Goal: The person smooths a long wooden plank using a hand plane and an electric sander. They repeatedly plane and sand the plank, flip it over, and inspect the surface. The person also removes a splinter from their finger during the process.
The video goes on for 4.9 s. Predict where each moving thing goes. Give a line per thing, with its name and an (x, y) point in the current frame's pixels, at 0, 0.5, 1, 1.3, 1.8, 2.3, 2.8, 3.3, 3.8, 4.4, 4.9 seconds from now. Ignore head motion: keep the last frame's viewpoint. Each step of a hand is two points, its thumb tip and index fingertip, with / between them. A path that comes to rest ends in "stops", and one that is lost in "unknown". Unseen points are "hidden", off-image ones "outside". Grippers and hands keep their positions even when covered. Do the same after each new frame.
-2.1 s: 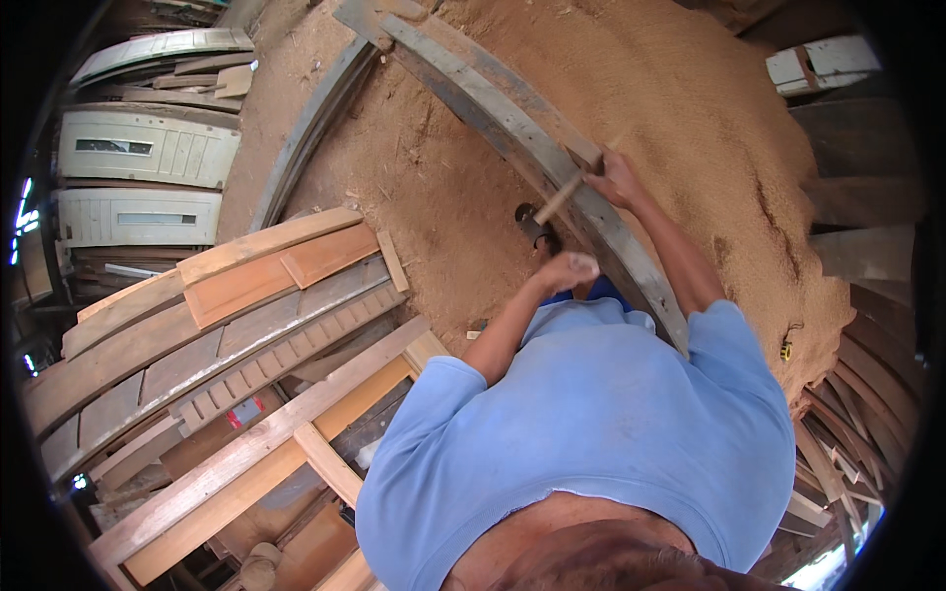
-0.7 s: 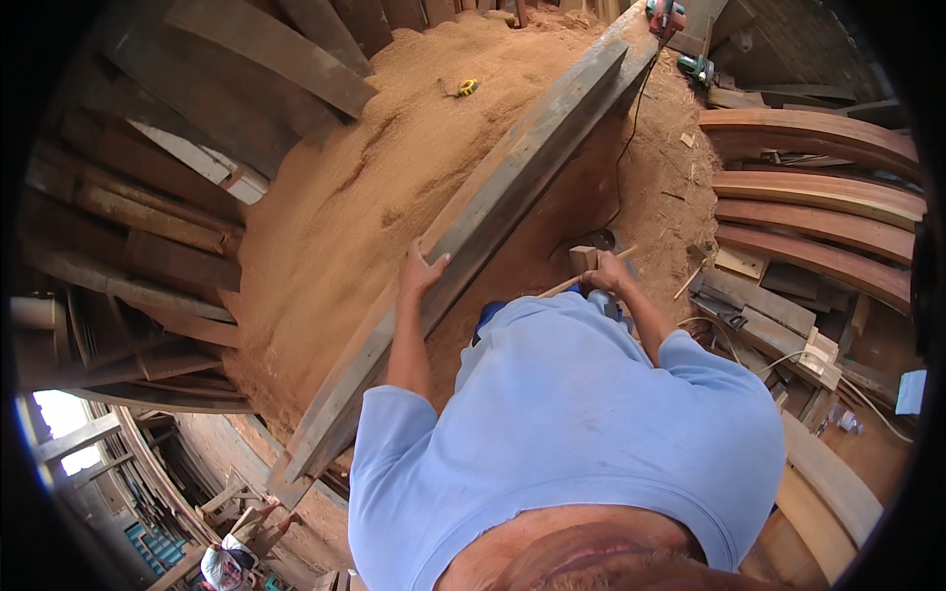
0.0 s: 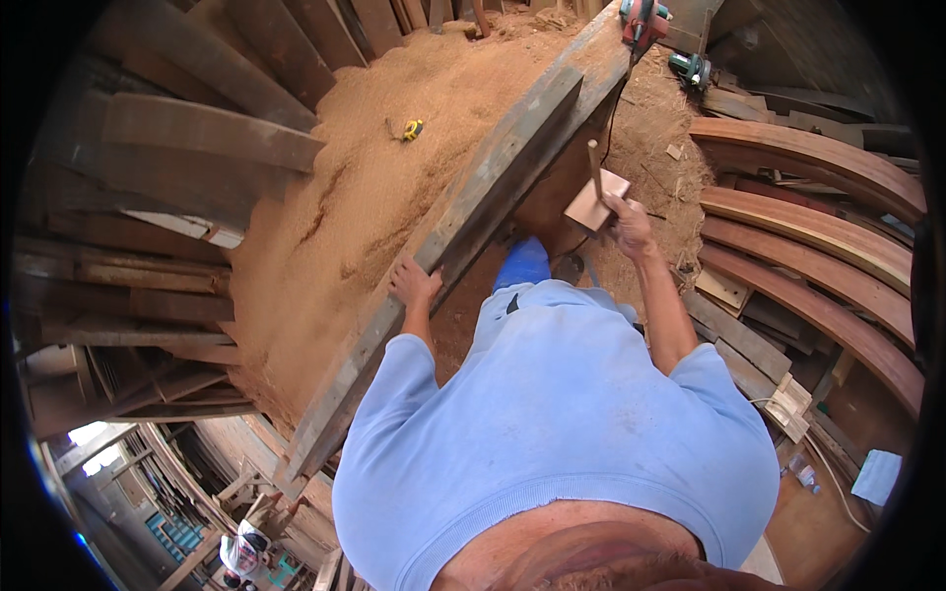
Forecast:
wooden marking gauge: (596, 199) (553, 101) (495, 95) (528, 121) (447, 156) (454, 190) (451, 197) (501, 133) (510, 120) (508, 126) (527, 109)
left hand: (439, 269)/(405, 257) (442, 277)/(407, 264) (482, 94)/(457, 91) (498, 110)/(486, 111) (489, 187)/(474, 220) (522, 150)/(519, 170) (531, 148)/(531, 162) (555, 117)/(555, 136) (566, 104)/(567, 124) (590, 93)/(571, 117) (596, 79)/(586, 99)
right hand: (605, 198)/(598, 197) (563, 82)/(550, 92) (488, 78)/(493, 91) (505, 107)/(509, 124) (462, 162)/(443, 165) (476, 191)/(444, 197) (473, 197)/(437, 201) (515, 142)/(480, 147) (527, 126)/(491, 131) (526, 127)/(491, 130) (541, 113)/(505, 112)

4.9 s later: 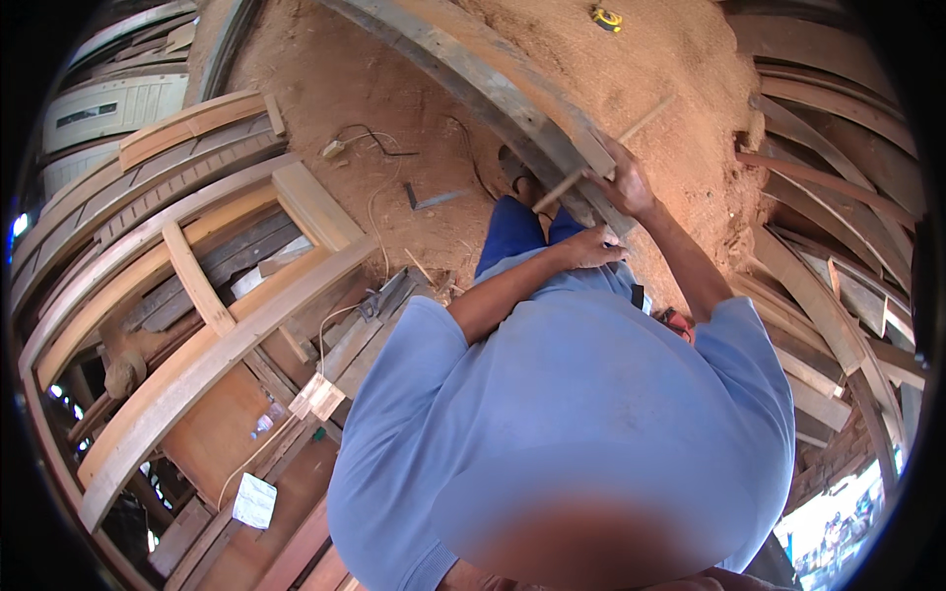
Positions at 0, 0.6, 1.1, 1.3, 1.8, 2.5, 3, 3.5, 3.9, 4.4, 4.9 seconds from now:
wooden marking gauge: (594, 154) (541, 122) (457, 248) (453, 285) (399, 276) hidden hidden hidden hidden hidden hidden
long weathered wooden plank: (470, 66) (470, 66) (470, 66) (470, 66) (470, 66) (450, 60) (403, 67) (397, 106) (425, 94) (435, 94) (423, 70)
left hand: (625, 256)/(611, 233) (491, 207)/(508, 202) (484, 267)/(487, 270) (474, 284)/(474, 292) (419, 276)/(419, 282) (459, 278)/(460, 278) (478, 250)/(479, 245) (517, 263)/(516, 251) (546, 264)/(525, 257) (558, 261)/(535, 249) (578, 252)/(542, 241)
right hand: (586, 170)/(593, 125) (544, 138)/(545, 104) (517, 165)/(523, 124) (571, 150)/(594, 107) (584, 151)/(622, 115) (612, 198)/(639, 154) (562, 231)/(578, 189) (522, 260)/(525, 252) (552, 228)/(550, 240) (564, 221)/(557, 235) (569, 224)/(569, 233)

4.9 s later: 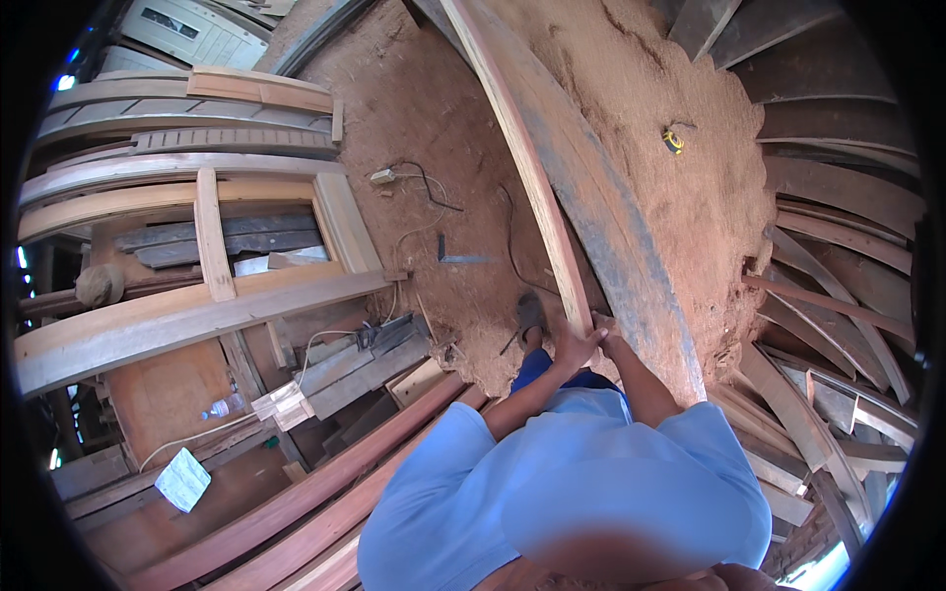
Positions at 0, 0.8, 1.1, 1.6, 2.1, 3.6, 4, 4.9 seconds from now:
long weathered wooden plank: (517, 133) (494, 135) (486, 135) (470, 19) (407, 6) (457, 134) (524, 147) (517, 94)
left hand: (605, 330)/(572, 315) (567, 328)/(566, 320) (547, 351)/(567, 335) (328, 425)/(403, 347) (187, 479)/(220, 418) (364, 340)/(425, 282) (603, 313)/(623, 315) (525, 324)/(516, 327)
right hand: (590, 309)/(586, 318) (586, 323)/(581, 331) (592, 335)/(582, 346) (645, 579)/(545, 504) outside (543, 514)/(510, 449) (655, 357)/(633, 339) (698, 439)/(690, 438)

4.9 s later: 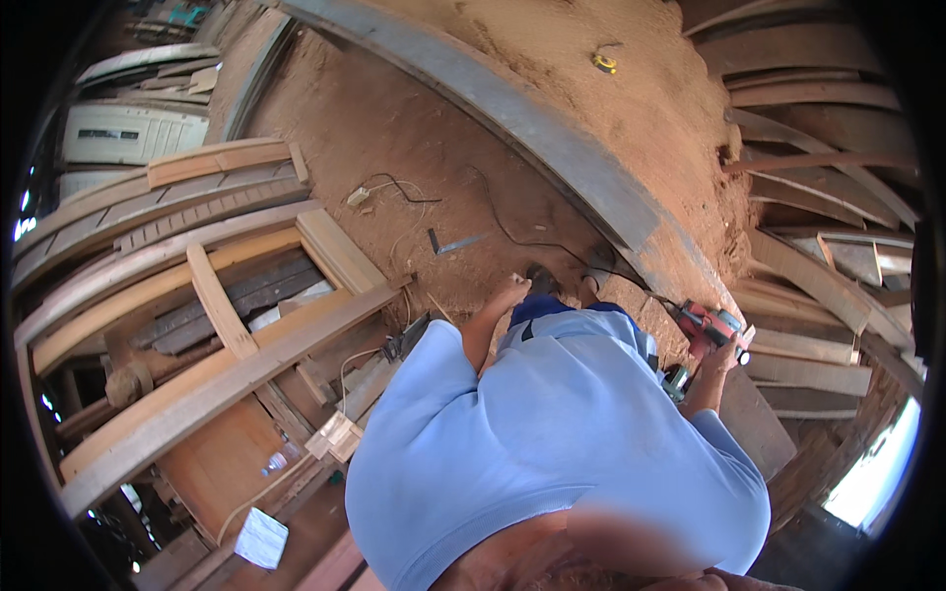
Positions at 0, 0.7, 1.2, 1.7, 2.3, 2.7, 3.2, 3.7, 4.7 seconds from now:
red electric planer: (711, 329) (661, 223) (546, 147) (423, 58) (451, 85) (511, 124) (381, 34) (491, 60) (405, 11)
left hand: (531, 279)/(524, 286) (621, 318)/(630, 311) (511, 288)/(507, 283) (483, 234)/(477, 239) (512, 251)/(505, 254) (496, 216)/(484, 217) (480, 199)/(472, 200) (473, 142)/(478, 143) (449, 97)/(459, 102)
right hand: (734, 331)/(727, 334) (687, 205)/(671, 204) (567, 161)/(576, 178) (439, 77)/(458, 78) (473, 103)/(487, 109) (546, 171)/(551, 165) (380, 41)/(397, 50) (521, 107)/(525, 103) (395, 23)/(400, 28)

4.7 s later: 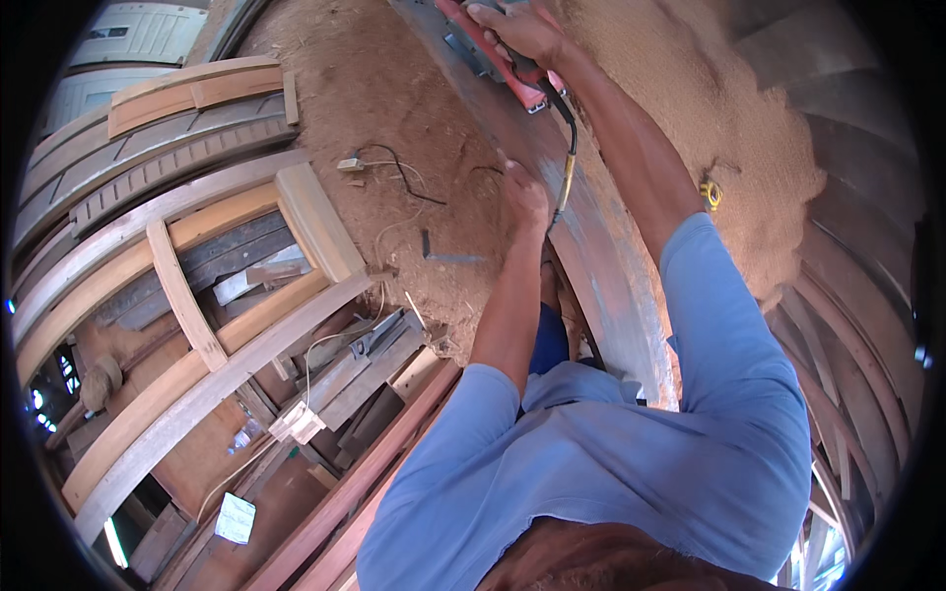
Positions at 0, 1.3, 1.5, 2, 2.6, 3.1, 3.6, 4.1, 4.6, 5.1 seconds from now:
red electric planer: (503, 41) (460, 14) (505, 89) (613, 316) (441, 17) (560, 224) (425, 52) (500, 106) (610, 283) (450, 9)
left hand: (508, 160)/(516, 156) (510, 170)/(494, 169) (496, 164)/(495, 161) (493, 194)/(515, 182) (498, 154)/(502, 162) (491, 155)/(486, 148) (495, 163)/(497, 164) (487, 150)/(497, 148) (496, 163)/(496, 158) (508, 175)/(522, 183)
right hand: (468, 24)/(472, 23) outside (492, 83)/(506, 79) (600, 353)/(611, 323) outside (546, 246)/(556, 205) (383, 54)/(409, 24) (473, 108)/(491, 85) (596, 325)/(606, 298) outside

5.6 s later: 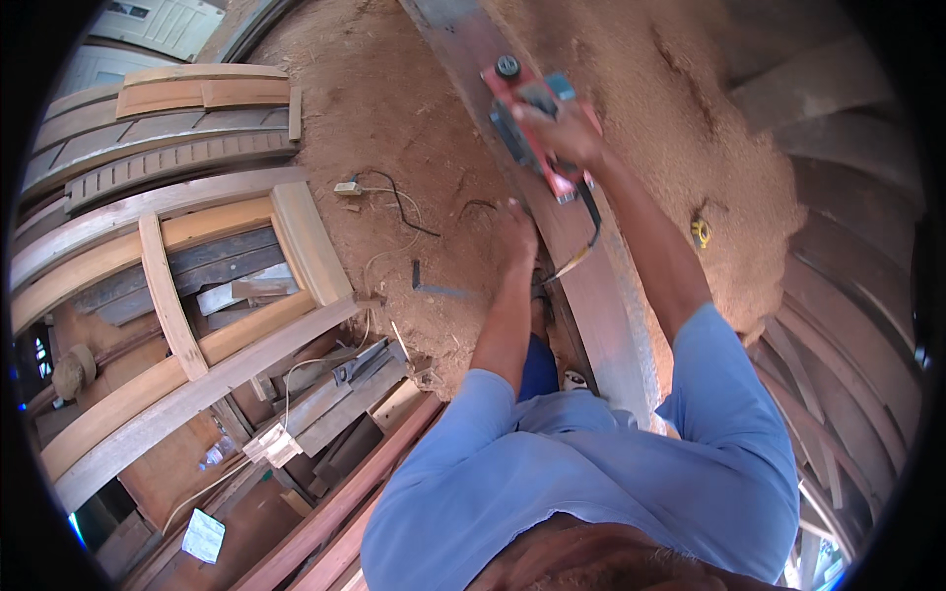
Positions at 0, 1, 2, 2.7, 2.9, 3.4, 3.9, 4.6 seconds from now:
red electric planer: (538, 123) (563, 141) (519, 115) (615, 295) (626, 356) (535, 102) outside (487, 53)
left hand: (513, 200)/(507, 202) (502, 282)/(492, 243) (517, 295)/(516, 286) (534, 236)/(526, 225) (535, 235)/(533, 228) (489, 145)/(497, 147) (494, 141)/(503, 155) (489, 147)/(490, 150)
right hand: (522, 113)/(533, 110) (557, 114)/(550, 122) (500, 94)/(517, 102) (609, 320)/(616, 289) (619, 384)/(625, 359) (525, 91)/(536, 110) outside (464, 42)/(486, 54)

